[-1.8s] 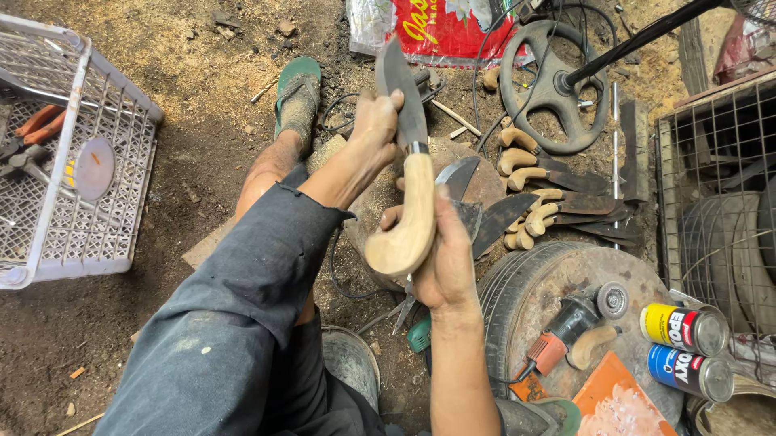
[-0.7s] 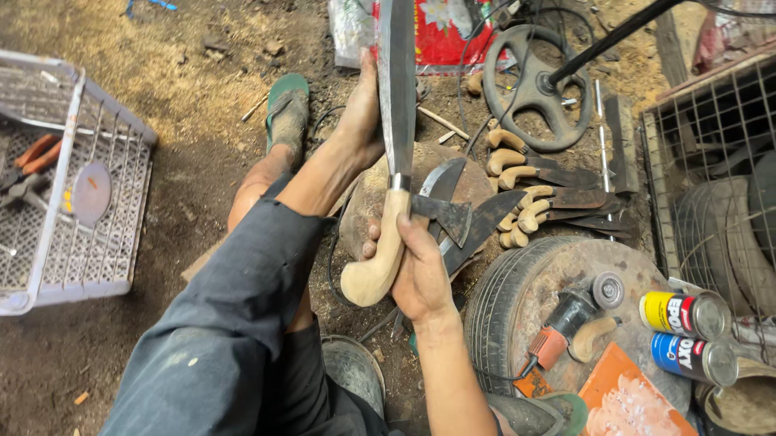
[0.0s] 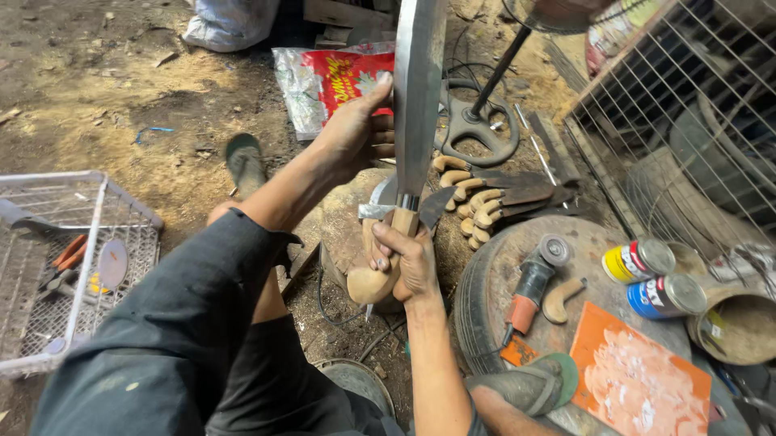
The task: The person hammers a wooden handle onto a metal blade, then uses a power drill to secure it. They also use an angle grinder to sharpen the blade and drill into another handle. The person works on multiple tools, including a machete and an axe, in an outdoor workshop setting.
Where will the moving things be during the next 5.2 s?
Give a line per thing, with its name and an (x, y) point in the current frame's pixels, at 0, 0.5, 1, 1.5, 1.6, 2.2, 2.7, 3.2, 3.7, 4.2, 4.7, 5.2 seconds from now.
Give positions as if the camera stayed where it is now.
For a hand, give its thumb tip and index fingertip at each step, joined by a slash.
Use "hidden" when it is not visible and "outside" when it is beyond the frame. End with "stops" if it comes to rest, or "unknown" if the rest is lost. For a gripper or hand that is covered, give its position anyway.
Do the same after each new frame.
machete with wooden handle: (412, 151) (525, 181) (545, 208) (546, 209) (547, 209) (545, 201) (531, 195) stops
axe with curved wooden handle: (372, 223) (372, 223) (372, 223) (372, 223) (372, 223) (372, 223) (372, 223) (376, 227) (379, 221) (346, 209) stops
bare machete blade: (433, 208) (433, 208) (433, 208) (433, 208) (433, 208) (433, 208) (433, 208) (433, 208) (433, 208) (419, 230) (420, 233) (425, 239)
bare machete blade: (382, 197) (382, 197) (382, 197) (382, 197) (382, 197) (382, 197) (382, 197) (382, 197) (382, 197) (382, 197) (382, 197) (381, 238)
left hand: (389, 79)/(406, 106) (421, 120)/(423, 125) (424, 237)/(419, 220) (345, 238)/(340, 227) (334, 247)/(329, 237) (333, 240)/(328, 229) (383, 205)/(395, 176) (382, 234)/(367, 202) (378, 234)/(359, 193) (335, 223)/(332, 189) (368, 239)/(361, 215) (373, 251)/(371, 247)
right hand: (378, 229)/(386, 231) (482, 227)/(488, 231) (518, 225)/(520, 228) (523, 211)/(524, 213) (521, 213)/(521, 215) (511, 198)/(524, 213) (498, 208)/(496, 208) (421, 260)/(419, 261) (381, 277)/(390, 264) (372, 299)/(376, 309) (384, 284)/(363, 300) (405, 290)/(387, 296)

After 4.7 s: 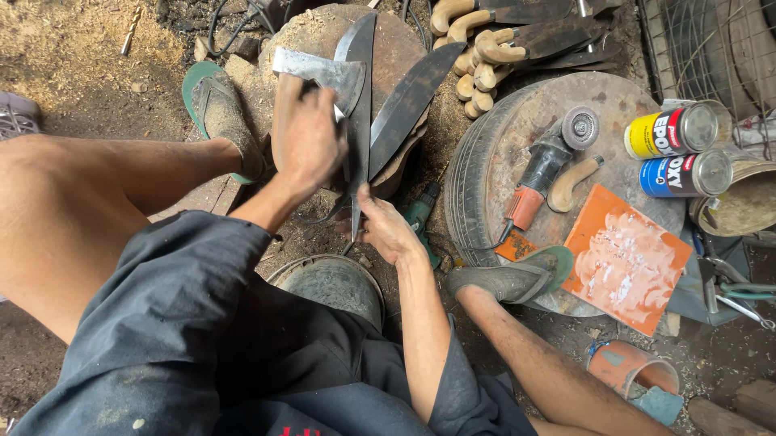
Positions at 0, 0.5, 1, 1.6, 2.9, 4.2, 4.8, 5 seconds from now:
bare machete blade: (403, 115) (409, 122) (478, 107) (493, 59) (519, 80) hidden hidden hidden
bare machete blade: (356, 115) (355, 121) (361, 118) (358, 116) (362, 107) (376, 114) (371, 102) (365, 103)
curved wooden handle with metal ferrule: (570, 182) (570, 182) (570, 182) (570, 182) (570, 182) (596, 192) (604, 142) (529, 102)
left hand: (337, 127)/(323, 94) (346, 141)/(343, 134) (363, 137)/(349, 135) (351, 137)/(347, 139) (352, 133)/(348, 142) (365, 142)/(354, 142) (349, 134)/(351, 130) (356, 128)/(343, 113)
right hand: (363, 185)/(340, 203) (388, 188)/(368, 195) (450, 179)/(444, 187) (483, 113)/(475, 112) (487, 105)/(511, 98) (584, 191)/(590, 192) (577, 153)/(591, 150) (508, 135)/(520, 127)

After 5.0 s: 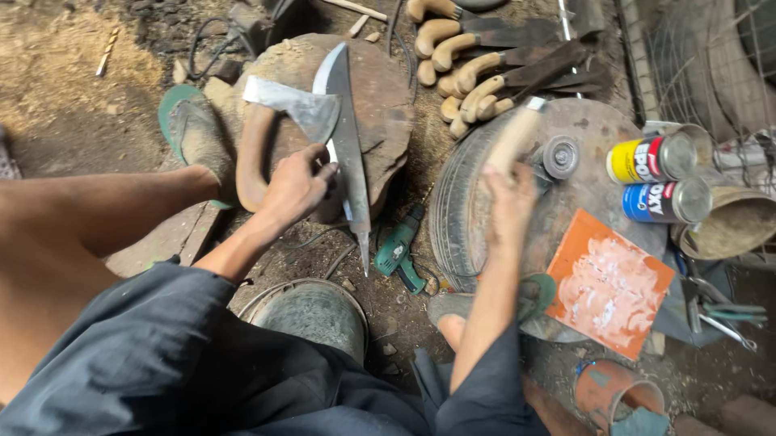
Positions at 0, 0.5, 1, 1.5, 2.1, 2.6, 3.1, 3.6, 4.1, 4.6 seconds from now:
axe with curved wooden handle: (269, 119) (269, 119) (269, 119) (269, 119) (269, 119) (269, 119) (269, 119) (269, 119) (269, 119) (252, 126)
bare machete blade: hidden hidden hidden hidden (560, 90) (633, 98) (616, 93) (599, 62) (372, 65) (307, 122)
bare machete blade: (344, 143) (340, 142) (354, 145) (384, 134) (428, 148) (437, 175) (428, 69) (392, 32) stops
curved wooden handle with metal ferrule: (513, 139) (432, 185) (451, 164) (477, 135) (527, 171) (610, 200) (580, 197) (549, 195) (463, 186) (412, 180)
left hand: (336, 167)/(324, 150) (350, 229)/(340, 190) (339, 198)/(336, 159) (375, 166)/(375, 135) (424, 168)/(429, 135) (434, 202)/(450, 183) (445, 103)/(443, 83) (503, 73)/(492, 81) (370, 69)/(365, 57) (277, 144)/(235, 117)
right hand: (490, 174)/(503, 164) (433, 191)/(424, 194) (431, 169)/(432, 165) (474, 126)/(471, 121) (534, 190)/(503, 183) (608, 233)/(582, 209) (577, 224)/(555, 206) (541, 225)/(517, 204) (443, 200)/(439, 183) (398, 190)/(406, 180)

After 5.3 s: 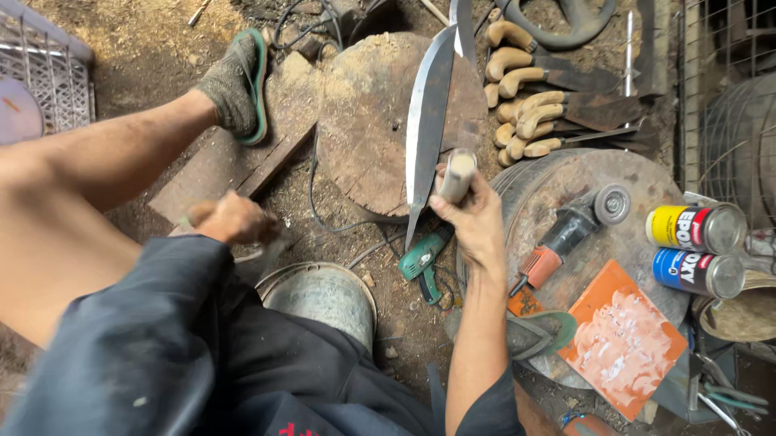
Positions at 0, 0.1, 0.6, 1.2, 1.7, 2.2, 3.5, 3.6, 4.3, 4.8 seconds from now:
axe with curved wooden handle: (236, 242) (242, 243) (283, 216) stops
bare machete blade: (428, 121) (428, 121) (428, 121) (428, 121) (428, 121) (428, 121) (451, 59) (403, 140) (389, 191) (394, 181)
curved wooden handle with metal ferrule: (457, 177) (455, 184) (392, 149) (361, 92) (363, 98) stops
orange and black angle grinder: (566, 234) (566, 234) (566, 234) (573, 220) (583, 200) (546, 249) (543, 230) (544, 212) (510, 179) (499, 177)
left hand: (241, 232)/(258, 212) (254, 235)/(266, 218) (375, 203)/(375, 153) (358, 120)/(345, 87) (539, 289)/(518, 232) (468, 296)/(489, 256) (438, 73)/(423, 81) (418, 124)/(409, 137) (406, 180)/(408, 187) (405, 175)/(405, 181)
right hand: (429, 200)/(446, 168) (428, 202)/(443, 173) (381, 163)/(390, 154) (553, 218)/(557, 218) (583, 208)/(581, 182) (570, 244)/(549, 220) (546, 215)/(543, 209) (540, 202)/(544, 194) (490, 188)/(507, 165) (485, 183)/(507, 160)

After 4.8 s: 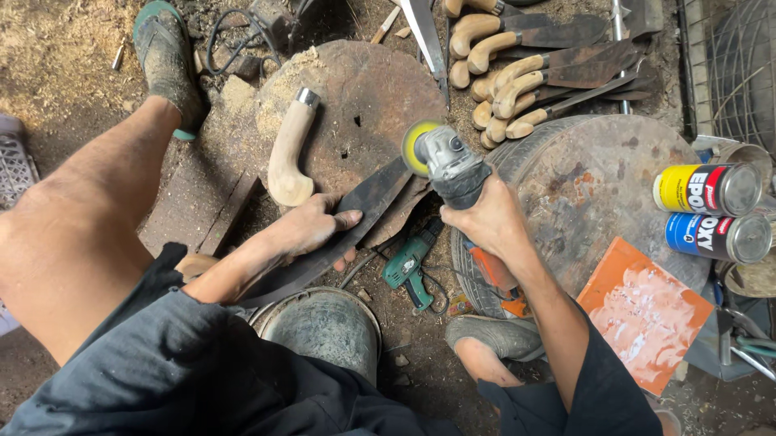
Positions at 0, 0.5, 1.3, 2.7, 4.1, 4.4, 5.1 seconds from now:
bare machete blade: (339, 230) (339, 229) (338, 226) (324, 208) (297, 184) stops
orange and black angle grinder: (467, 191) (474, 180) (470, 177) (473, 172) (466, 178) stops
left hand: (358, 212)/(363, 214) (356, 213)/(359, 219) (355, 213)/(361, 211) (327, 204)/(322, 203) (303, 194)/(342, 157) (303, 194)/(341, 158) (303, 200)/(338, 164)
right hand: (451, 202)/(473, 170) (450, 198)/(467, 172) (450, 194)/(464, 172) (456, 188)/(465, 175) (452, 193)/(463, 176) (448, 197)/(456, 181) (444, 198)/(452, 183)

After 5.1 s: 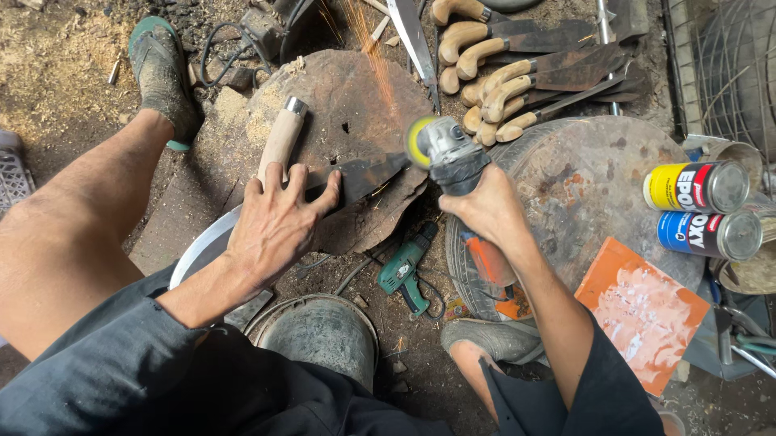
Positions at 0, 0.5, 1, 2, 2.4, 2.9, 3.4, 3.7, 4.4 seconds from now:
bare machete blade: (297, 196) (298, 199) (311, 199) (308, 198) (312, 201) (317, 211) (318, 211) (324, 208) (317, 206)
orange and black angle grinder: (463, 182) (453, 192) (488, 176) (475, 180) (485, 179) (461, 186) (462, 183) (488, 175) (461, 185)
left hand: (304, 209)/(337, 173) (308, 213)/(342, 175) (308, 215)/(345, 176) (310, 210)/(341, 169) (303, 205)/(316, 186) (321, 209)/(320, 202) (327, 212)/(322, 204) (327, 211)/(321, 207) (324, 206)/(319, 204)
right hand: (444, 205)/(452, 190) (439, 206)/(450, 190) (466, 185)/(483, 169) (455, 197)/(465, 185) (463, 195)/(472, 182) (444, 203)/(463, 178) (446, 201)/(460, 186) (471, 186)/(487, 176) (443, 204)/(455, 184)

